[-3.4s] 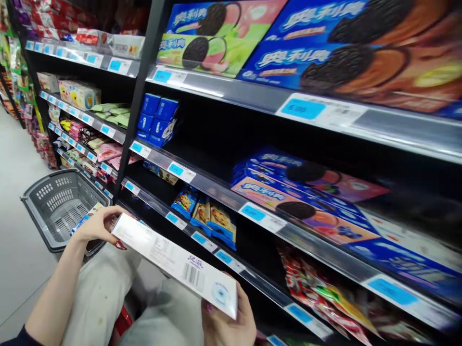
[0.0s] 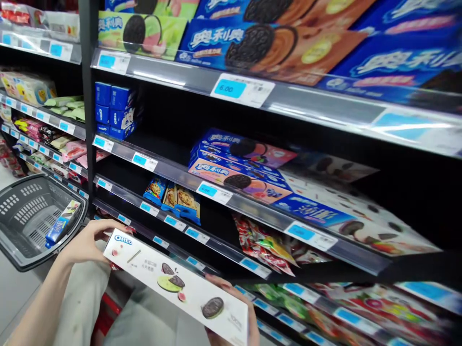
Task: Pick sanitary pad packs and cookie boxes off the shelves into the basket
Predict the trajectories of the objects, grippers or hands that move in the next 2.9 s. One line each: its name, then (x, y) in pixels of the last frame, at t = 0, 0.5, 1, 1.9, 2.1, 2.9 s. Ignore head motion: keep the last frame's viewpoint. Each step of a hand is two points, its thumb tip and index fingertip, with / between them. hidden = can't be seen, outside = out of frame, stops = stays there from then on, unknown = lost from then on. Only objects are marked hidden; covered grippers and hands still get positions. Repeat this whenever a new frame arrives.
white Oreo cookie box: (174, 284) (157, 273) (154, 287) (144, 265) (138, 269) (147, 261)
left hand: (119, 269)/(127, 233) (114, 273)/(123, 239) (132, 308)/(137, 263) (106, 244)/(109, 220) (115, 244)/(121, 225) (102, 245)/(104, 220)
right hand: (210, 316)/(213, 288) (192, 291)/(199, 266) (180, 272)/(178, 251) (175, 297)/(192, 273) (143, 285)/(155, 266) (181, 289)/(197, 268)

